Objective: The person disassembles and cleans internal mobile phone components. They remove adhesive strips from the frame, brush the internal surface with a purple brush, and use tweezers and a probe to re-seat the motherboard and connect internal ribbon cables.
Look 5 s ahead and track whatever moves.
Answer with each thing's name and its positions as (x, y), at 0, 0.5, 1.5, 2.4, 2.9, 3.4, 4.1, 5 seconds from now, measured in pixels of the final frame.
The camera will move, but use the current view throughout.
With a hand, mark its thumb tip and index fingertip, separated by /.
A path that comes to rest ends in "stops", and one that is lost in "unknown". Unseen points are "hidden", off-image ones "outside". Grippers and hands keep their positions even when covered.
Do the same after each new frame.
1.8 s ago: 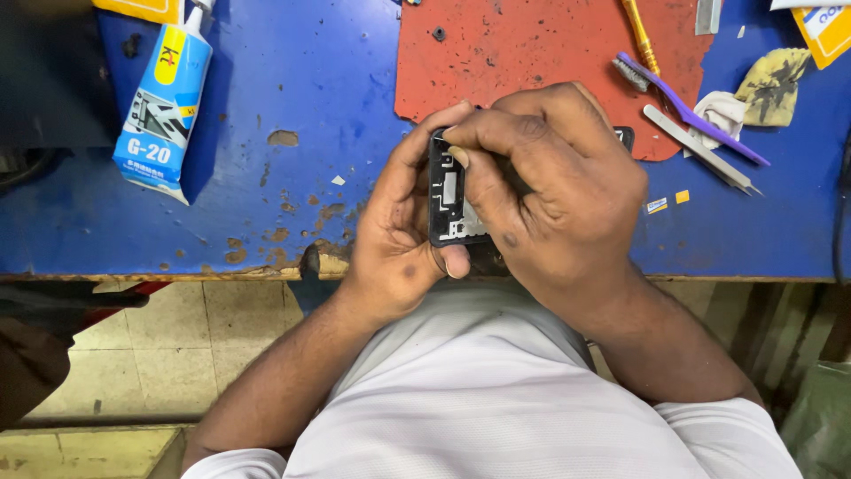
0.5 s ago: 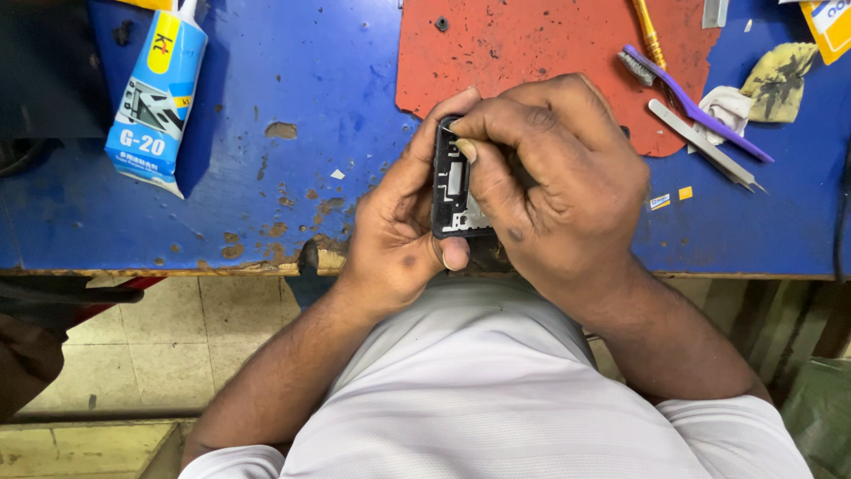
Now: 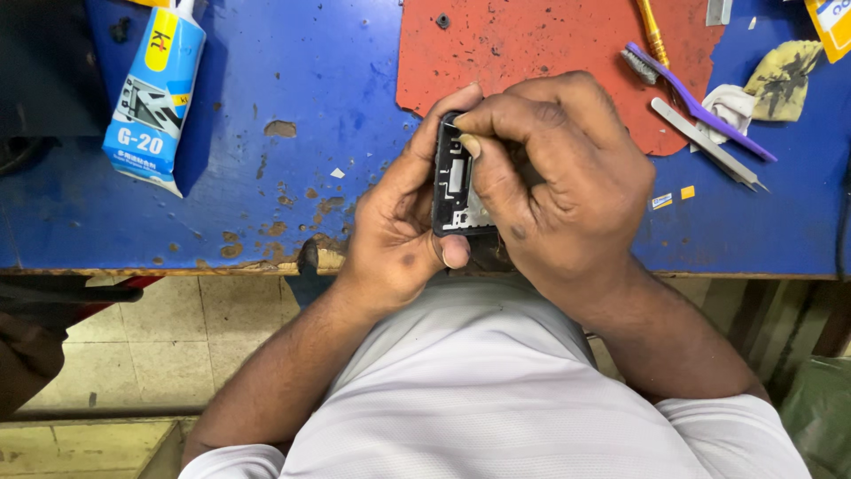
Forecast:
black phone frame with battery: (512, 177) (512, 177) (519, 183) (519, 194) (443, 235) (447, 242) (447, 242) (432, 225)
small flat metal blade: (455, 129) (453, 136) (437, 229) (443, 240) (457, 153) (396, 155) (390, 171) (392, 240)
left hand: (465, 260)/(454, 108) (463, 259)/(455, 108) (442, 264)/(456, 99) (449, 273)/(473, 107) (325, 165)/(447, 97) (340, 176)/(457, 105) (356, 159)/(451, 135) (335, 120)/(461, 109)
right hand: (480, 132)/(485, 121) (474, 138)/(478, 122) (451, 220)/(451, 209) (466, 231)/(458, 224) (478, 163)/(485, 136) (418, 161)/(422, 146) (406, 173)/(406, 162) (412, 229)/(405, 220)

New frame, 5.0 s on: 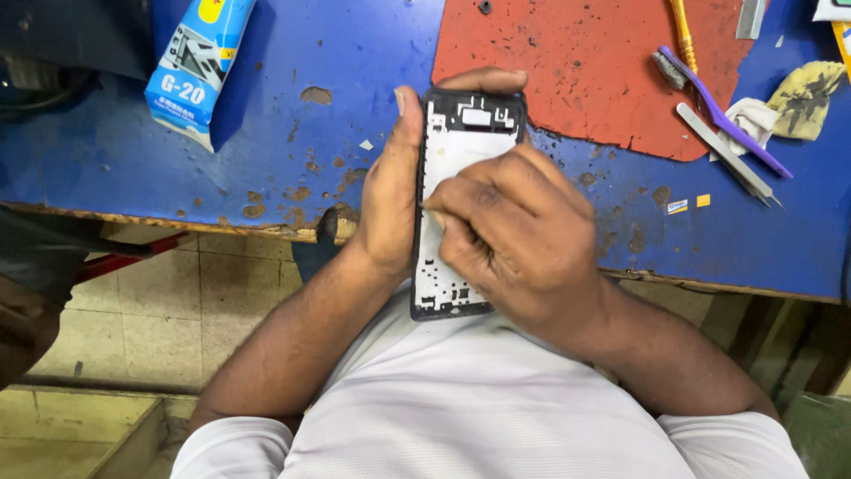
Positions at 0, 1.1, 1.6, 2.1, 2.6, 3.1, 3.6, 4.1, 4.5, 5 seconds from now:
black phone frame with battery: (465, 204) (443, 192) (426, 136) (400, 110) (447, 137) (413, 132) (394, 77) (403, 71) (390, 54) (331, 48)
purple toothbrush: (721, 117) (721, 117) (737, 106) (732, 89) (497, 125) (586, 41) (514, 86) (428, 129) (424, 61) (513, 201)
small flat metal blade: (429, 212) hidden (575, 195) stops
left hand: (388, 90)/(504, 95) (362, 70)/(484, 74) (279, 70)/(417, 26) (227, 62)/outside (302, 111)/outside (257, 104)/outside (183, 69)/outside outside outside outside
right hand: (445, 206)/(443, 194) (471, 289)/(470, 279) (750, 132)/(753, 101) (728, 104)/(752, 95) (507, 138)/(535, 112) (533, 80)/(561, 88) (512, 104)/(545, 114) (453, 141)/(495, 143) (455, 104)/(513, 120) (506, 207)/(539, 214)

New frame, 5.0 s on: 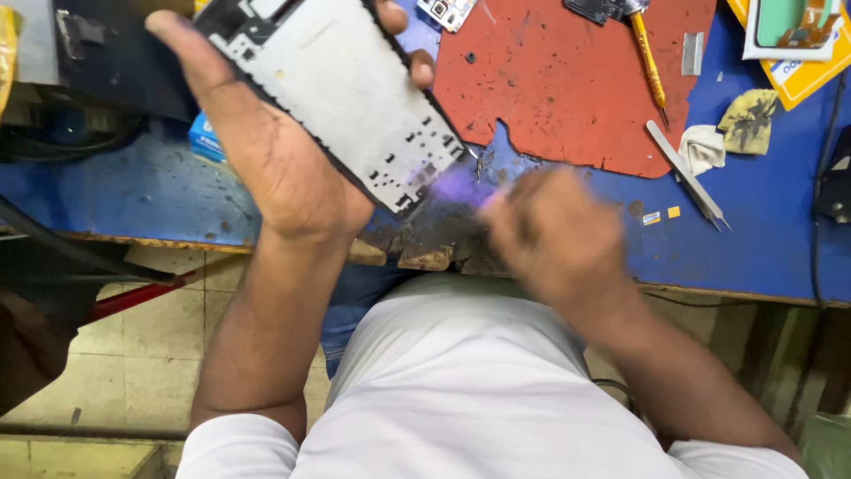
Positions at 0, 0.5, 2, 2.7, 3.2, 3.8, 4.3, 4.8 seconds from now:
black phone frame with battery: (339, 87) (328, 94) (417, 129) (423, 114) (312, 97) (350, 100) (319, 97) (363, 113)
purple toothbrush: (485, 200) (514, 150) (450, 118) (413, 159) (411, 227) (398, 190) (527, 168) (449, 62)
left hand: (156, 39)/(320, 18) (157, 56)/(327, 27) (290, 138)/(401, 19) (282, 98)/(398, 12) (161, 77)/(316, 7) (189, 82)/(345, 25) (147, 59)/outside (214, 87)/(249, 6)
right hand: (488, 218)/(517, 222) (501, 175)/(527, 185) (442, 155)/(472, 160) (435, 168)/(464, 176) (411, 225)/(439, 233) (419, 210)/(446, 216) (503, 195)/(531, 215) (466, 103)/(494, 111)

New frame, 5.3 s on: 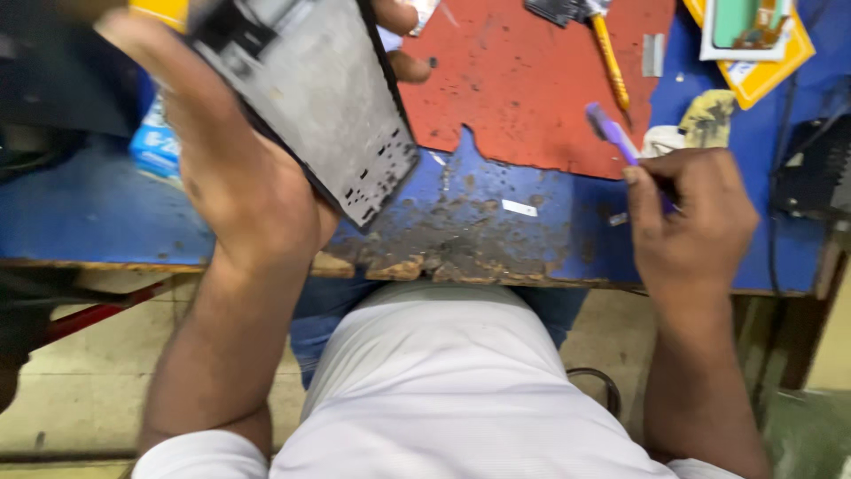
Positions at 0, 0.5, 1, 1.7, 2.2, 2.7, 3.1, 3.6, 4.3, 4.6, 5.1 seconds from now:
black phone frame with battery: (312, 90) (490, 174) (501, 170) (381, 310) (364, 317) (399, 313) (443, 285) (448, 159) (393, 105) (380, 99) (374, 95)
purple toothbrush: (633, 160) (641, 167) (674, 140) stops
metal tweezers: (638, 167) (638, 167) (638, 167) (638, 167) (638, 167) (638, 167) (638, 167) (631, 176) (610, 113) (585, 101) (591, 97)
left hand: (241, 96)/outside (573, 269)/(695, 169) (105, 332)/(94, 304) (393, 399)/(390, 325) (435, 360)/(440, 332) (474, 336)/(459, 315) (509, 309)/(500, 299) (511, 228)/(491, 168) (463, 198)/(463, 155) (454, 191)/(448, 144) (451, 182)/(441, 128)
right hand: (636, 167)/(655, 179) (625, 221)/(606, 154) (584, 212)/(578, 158) (484, 339)/(482, 279) (481, 354)/(480, 308) (502, 354)/(504, 311) (545, 315)/(548, 284) (610, 215)/(622, 185) (553, 163)/(579, 148) (540, 146)/(563, 139) (546, 143)/(568, 135)

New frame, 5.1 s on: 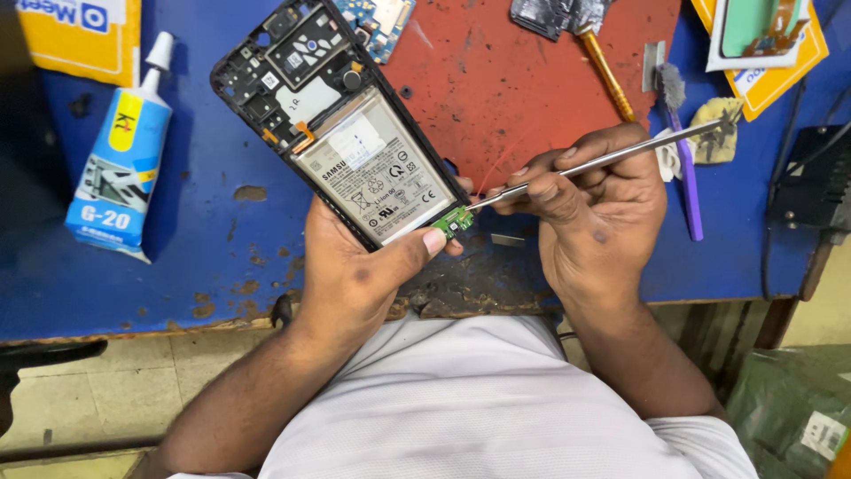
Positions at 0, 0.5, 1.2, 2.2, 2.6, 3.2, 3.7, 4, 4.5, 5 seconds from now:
black phone frame with battery: (340, 130) (345, 126) (347, 162) (338, 181) (343, 186) (357, 165) (431, 182) (432, 186) (450, 194) (269, 189)
metal tweezers: (598, 162) (612, 146) (544, 164) (534, 156) (534, 157) (545, 168) (562, 140) (562, 123) (575, 129) (584, 140)
left hand: (436, 230)/(422, 162) (448, 223)/(440, 169) (459, 229)/(456, 195) (449, 234)/(444, 207) (453, 235)/(449, 205) (457, 237)/(458, 215) (482, 270)/(485, 231) (481, 276)/(486, 231) (471, 258)/(463, 196) (304, 222)/(281, 178)
right hand: (543, 180)/(568, 166) (562, 182)/(550, 165) (492, 206)/(494, 201) (488, 207)/(490, 199) (491, 209)/(492, 202) (491, 201)/(501, 204) (501, 184)/(510, 180) (503, 177)/(511, 182) (518, 176)/(515, 175) (563, 143)/(590, 123)

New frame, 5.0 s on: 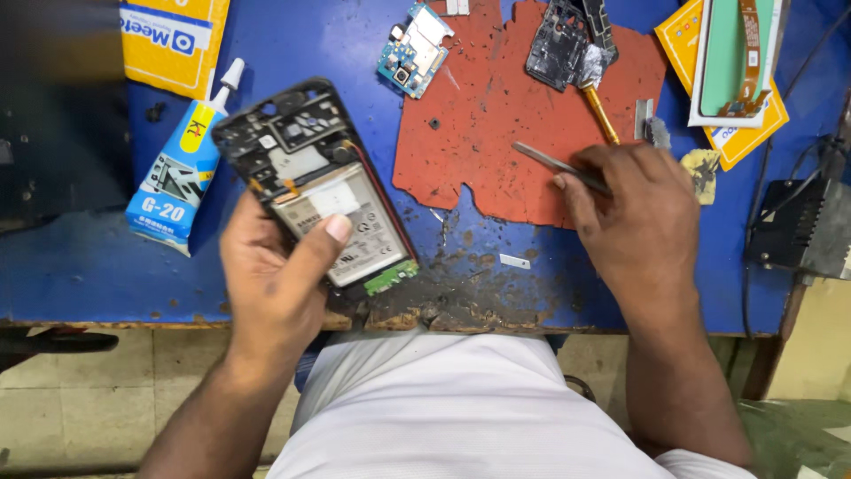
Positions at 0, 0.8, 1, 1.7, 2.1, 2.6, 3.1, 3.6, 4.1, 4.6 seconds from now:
black phone frame with battery: (316, 190) (320, 227) (357, 236) (418, 235) (433, 235) (430, 231) (437, 238) (463, 254) (461, 259) (462, 262)
metal tweezers: (578, 174) hidden hidden (564, 185) (547, 169) (542, 164) (543, 167) (582, 196) hidden hidden
tiny black phone component: (433, 124) hidden hidden hidden (550, 179) (538, 182) hidden hidden hidden hidden
left hand: (342, 221)/(327, 182) (338, 252)/(327, 200) (371, 253)/(364, 206) (426, 260)/(427, 205) (438, 261)/(442, 209) (438, 256)/(439, 208) (445, 261)/(448, 210) (464, 276)/(472, 221) (464, 282)/(469, 229) (465, 284)/(472, 231)
right hand: (562, 174)/(585, 157) (446, 136)/(455, 128) (526, 132)/(536, 144) (561, 195)/(563, 214) (563, 179)/(542, 168) (566, 187)/(551, 143) (555, 191)/(554, 164) (519, 186)/(541, 153) (502, 185)/(507, 166) (523, 208)/(489, 187)

